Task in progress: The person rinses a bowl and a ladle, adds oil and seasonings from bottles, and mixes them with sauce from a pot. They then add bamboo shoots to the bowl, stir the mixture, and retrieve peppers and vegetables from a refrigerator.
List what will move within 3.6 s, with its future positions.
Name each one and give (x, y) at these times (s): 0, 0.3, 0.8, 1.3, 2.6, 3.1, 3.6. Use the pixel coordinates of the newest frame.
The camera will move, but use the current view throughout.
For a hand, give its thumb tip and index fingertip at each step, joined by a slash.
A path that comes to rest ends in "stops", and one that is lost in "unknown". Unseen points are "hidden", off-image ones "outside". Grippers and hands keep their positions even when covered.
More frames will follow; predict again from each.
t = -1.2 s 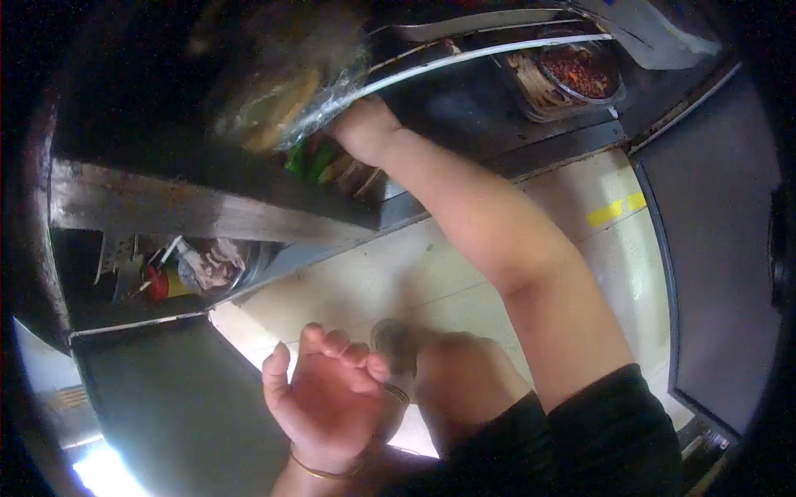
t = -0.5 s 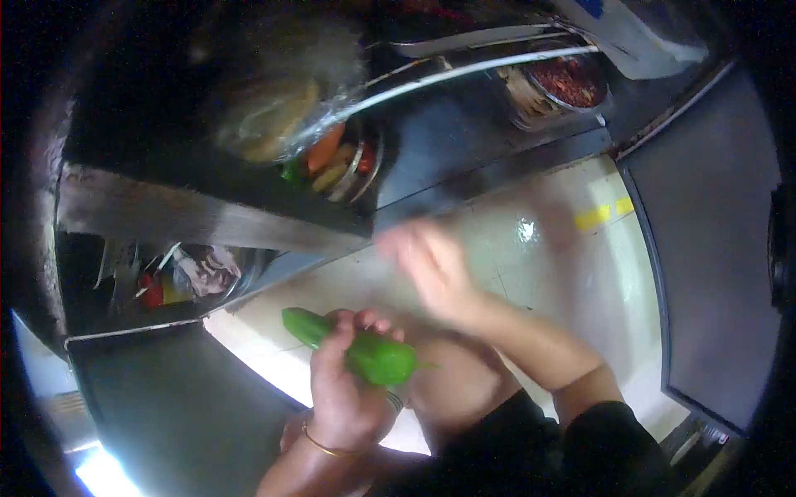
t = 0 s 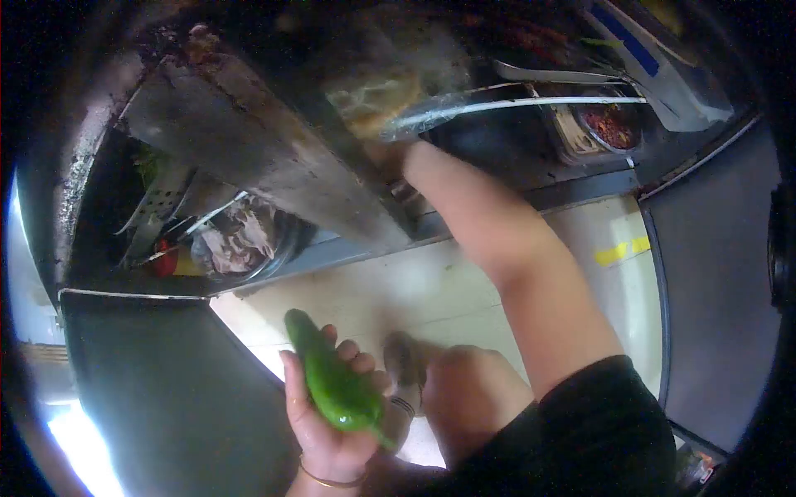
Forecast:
straight green pepper: (333, 378) (354, 363) (427, 341) (366, 354) (316, 365) (381, 345) (441, 354)
curved green pepper: (404, 144) (420, 138) (451, 339) (412, 351) (356, 368) (414, 363) (472, 406)
long red pepper: hidden hidden hidden hidden (367, 145) (492, 230) (481, 364)
metal bowl with carrot, tomato and ginger: (400, 190) (400, 190) (400, 190) (383, 158) (493, 158) stops
left hand: (280, 354)/(327, 333) (300, 332)/(356, 334) (375, 303)/(441, 313) (314, 316)/(373, 311) (264, 340)/(311, 314) (352, 320)/(397, 292) (422, 341)/(455, 313)
right hand: (351, 130)/(349, 116) (434, 145)/(444, 136) (462, 346)/(457, 352) (404, 145)/(417, 135) (396, 148)/(406, 132) (499, 250)/(474, 235) (492, 262)/(478, 258)

